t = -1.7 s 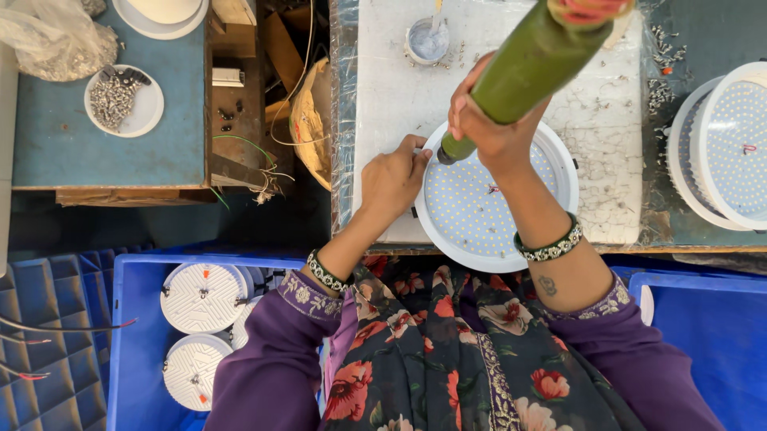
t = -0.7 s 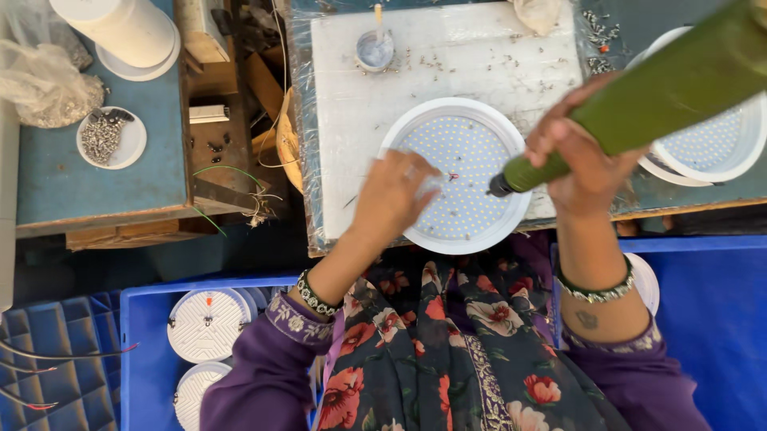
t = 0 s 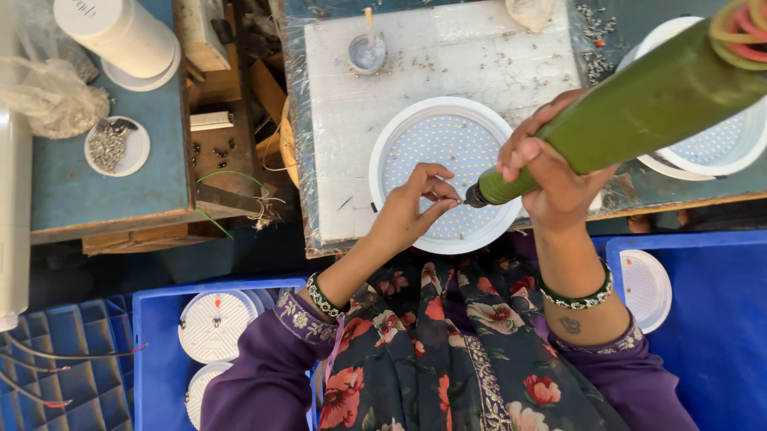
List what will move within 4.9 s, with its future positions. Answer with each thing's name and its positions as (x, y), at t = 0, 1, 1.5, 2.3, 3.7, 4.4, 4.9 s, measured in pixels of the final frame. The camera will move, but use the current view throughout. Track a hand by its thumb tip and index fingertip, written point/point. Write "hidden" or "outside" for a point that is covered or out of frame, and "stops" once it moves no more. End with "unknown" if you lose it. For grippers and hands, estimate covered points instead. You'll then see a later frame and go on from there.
green electric screwdriver: (623, 114) (606, 123) (560, 107) (547, 123) (673, 134) (644, 126) (635, 144)
left hand: (454, 204)/(447, 179) (448, 191)/(446, 160) (436, 178)/(433, 143) (437, 185)/(438, 151) (456, 241)/(455, 238) (414, 119)/(405, 107) (407, 133)/(391, 115)
right hand: (527, 141)/(545, 125) (529, 140)/(545, 121) (496, 117)/(518, 94) (478, 131)/(498, 114) (609, 129)/(632, 115) (561, 139)/(579, 129) (557, 149)/(577, 138)

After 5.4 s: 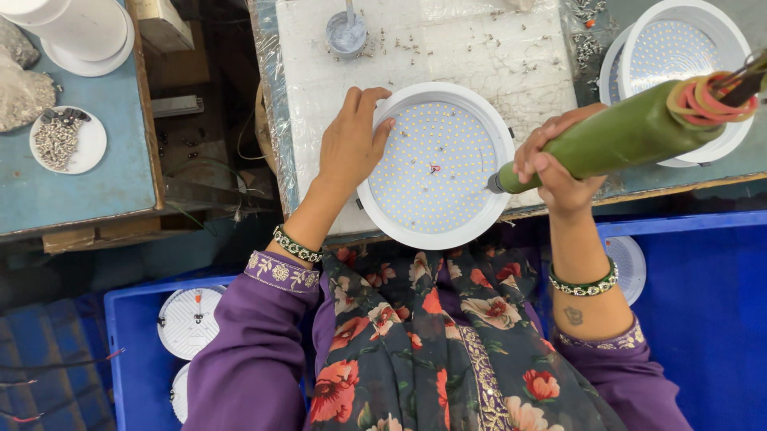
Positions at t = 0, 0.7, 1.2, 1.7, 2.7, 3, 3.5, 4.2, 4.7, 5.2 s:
green electric screwdriver: (614, 138) (614, 131) (612, 173) (607, 166) (607, 174) (605, 159) (617, 196) (625, 202) (613, 231) (611, 206)
left hand: (392, 122)/(384, 96) (394, 130)/(397, 106) (409, 147)/(413, 138) (406, 156)/(405, 153) (397, 135)/(389, 125) (384, 139)/(382, 126) (385, 142)/(385, 130) (389, 139)/(388, 126) (391, 149)/(390, 136) (392, 146)/(389, 135)
right hand: (535, 152)/(558, 132) (546, 128)/(562, 127) (539, 157)/(574, 150) (531, 160)/(560, 150) (621, 208)/(579, 157) (671, 191)/(571, 155) (694, 229)/(583, 179) (673, 247)/(598, 180) (673, 280)/(603, 202) (709, 245)/(610, 185)

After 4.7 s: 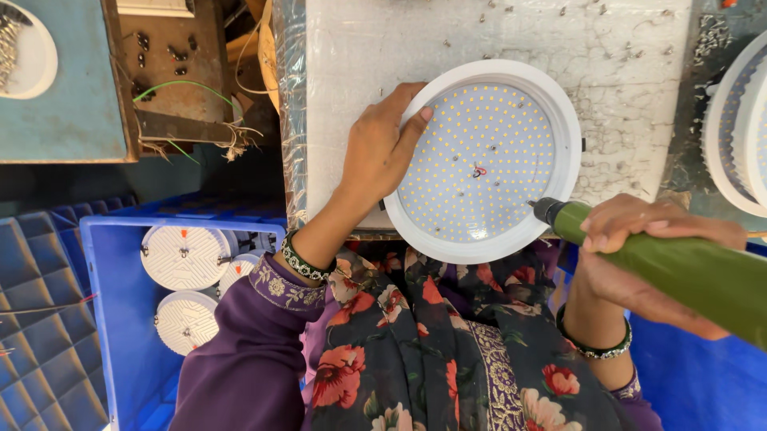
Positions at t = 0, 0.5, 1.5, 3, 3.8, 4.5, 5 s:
green electric screwdriver: (665, 263) (669, 231) (666, 250) (654, 196) (662, 196) (661, 199) (675, 207)
round white LED light housing: (482, 162) (482, 161) (484, 164) (480, 141) (482, 133) stops
left hand: (427, 110)/(427, 90) (428, 106)/(426, 88) (429, 110)/(429, 92) (420, 84)/(424, 68) (425, 74)/(429, 58) stops
right hand: (722, 339)/(662, 226) outside/(675, 206) (669, 241)/(685, 222) (739, 260)/(643, 168) (734, 265)/(634, 171) (731, 272)/(653, 170) (740, 272)/(655, 171)

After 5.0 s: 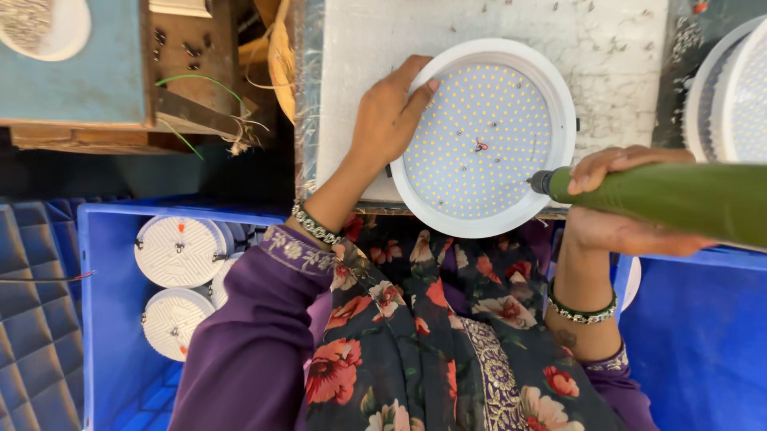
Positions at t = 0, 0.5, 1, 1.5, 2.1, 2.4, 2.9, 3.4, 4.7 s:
green electric screwdriver: (659, 198) (675, 138) (650, 164) (663, 121) (653, 99) (647, 125) (658, 118) (643, 142) (616, 185)
round white LED light housing: (483, 138) (488, 133) (489, 143) (489, 134) (488, 142) (486, 155) (491, 132) (492, 130) (495, 125)
left hand: (432, 81)/(434, 66) (440, 73)/(440, 59) (440, 85)/(443, 69) (442, 73)/(443, 56) (441, 84)/(442, 67) (437, 100)/(438, 86) (443, 72)/(442, 56) (443, 69)/(443, 53) (446, 63)/(446, 47)
right hand: (721, 254)/(640, 166) (683, 173)/(639, 120) (597, 132)/(620, 131) (622, 90)/(644, 89) (613, 75)/(641, 66) (582, 96)/(618, 89) (612, 88)/(637, 81) (583, 119)/(597, 118) (547, 162)/(563, 158)

